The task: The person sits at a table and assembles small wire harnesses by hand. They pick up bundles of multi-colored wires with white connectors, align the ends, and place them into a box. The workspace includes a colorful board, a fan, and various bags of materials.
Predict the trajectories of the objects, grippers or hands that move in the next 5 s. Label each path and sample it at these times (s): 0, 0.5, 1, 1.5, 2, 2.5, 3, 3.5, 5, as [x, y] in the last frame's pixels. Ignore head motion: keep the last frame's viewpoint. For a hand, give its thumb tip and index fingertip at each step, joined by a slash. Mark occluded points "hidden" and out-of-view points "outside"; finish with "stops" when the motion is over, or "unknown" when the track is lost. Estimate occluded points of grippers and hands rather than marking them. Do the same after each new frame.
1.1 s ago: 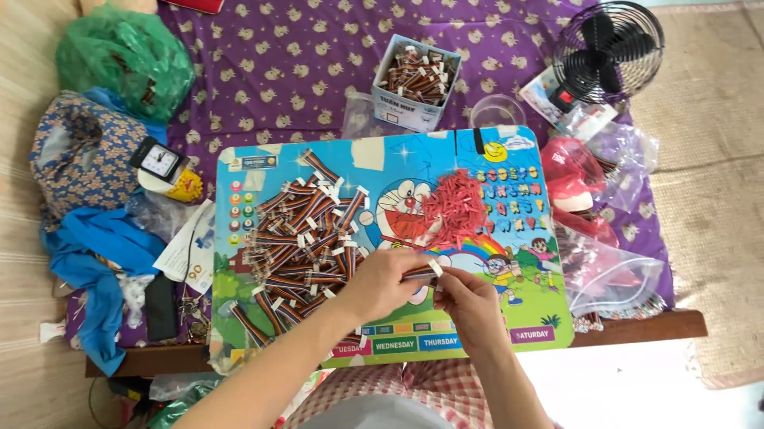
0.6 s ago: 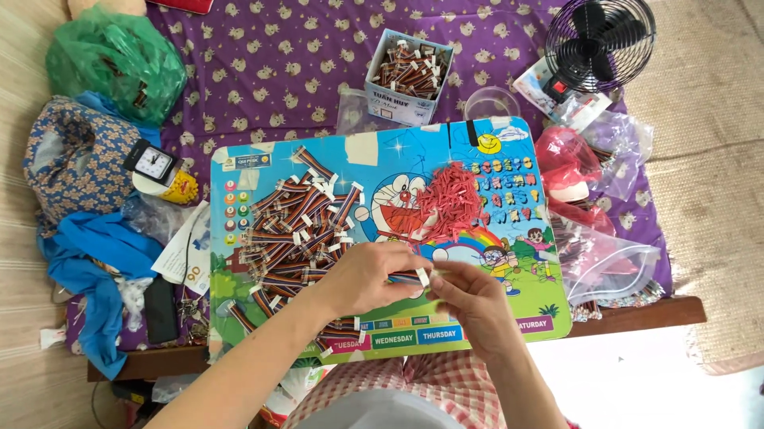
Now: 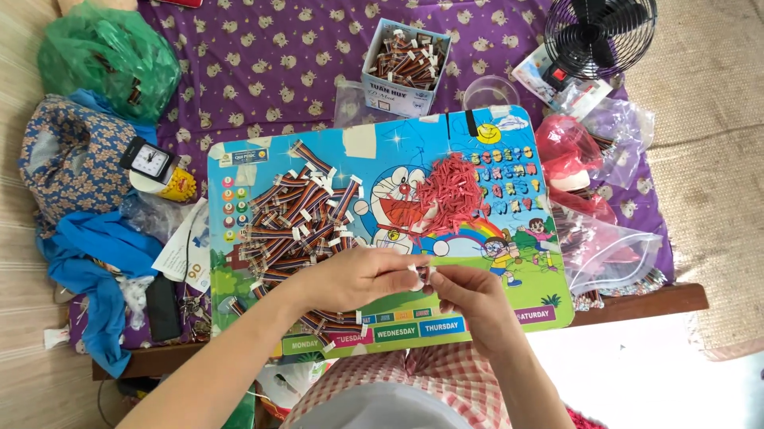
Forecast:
multi-colored wire harness: [418, 275] [424, 275] [456, 281] [477, 246] stops
multi-colored wire harness: hidden hidden [356, 244] [373, 262] [414, 286] [413, 265] [421, 229] [417, 241] [460, 272]
left hand: [416, 277]/[436, 262] [413, 294]/[411, 308] [354, 256]/[352, 247] [379, 276]/[376, 276] [412, 235]/[416, 234] [402, 229]/[410, 228] [430, 247]/[430, 244] [428, 254]/[427, 242] [359, 278]/[361, 265]
right hand: [432, 278]/[421, 278] [413, 289]/[401, 288] [453, 252]/[454, 262] [446, 247]/[444, 239] [437, 269]/[435, 279] [435, 261]/[431, 263] [437, 249]/[431, 248] [436, 254]/[440, 232] [488, 276]/[484, 281]

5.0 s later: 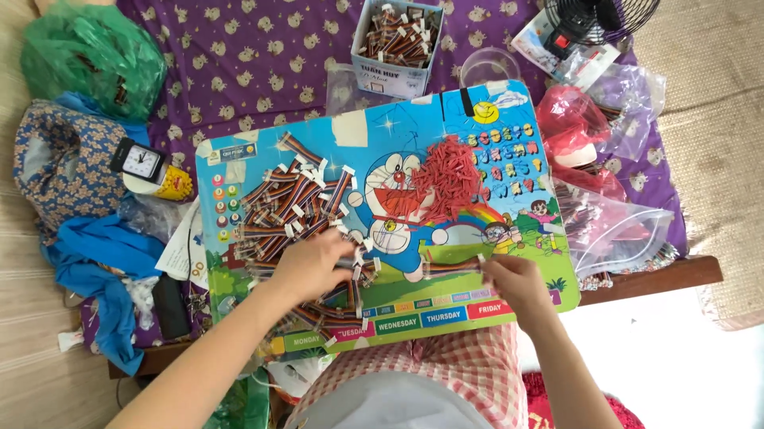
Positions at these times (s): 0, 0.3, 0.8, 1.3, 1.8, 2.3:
multi-colored wire harness: [349, 260] [362, 260] [402, 275] [410, 239] [404, 256] [402, 259]
left hand: [352, 275]/[353, 261] [363, 269]/[373, 261] [405, 231]/[407, 228] [422, 255]/[412, 256] [424, 265]/[430, 256] [426, 274]/[432, 243]
right hand: [485, 266]/[482, 271] [429, 259]/[429, 271] [427, 274]/[425, 259] [428, 256]/[425, 251] [430, 265]/[420, 263] [436, 268]/[425, 259]

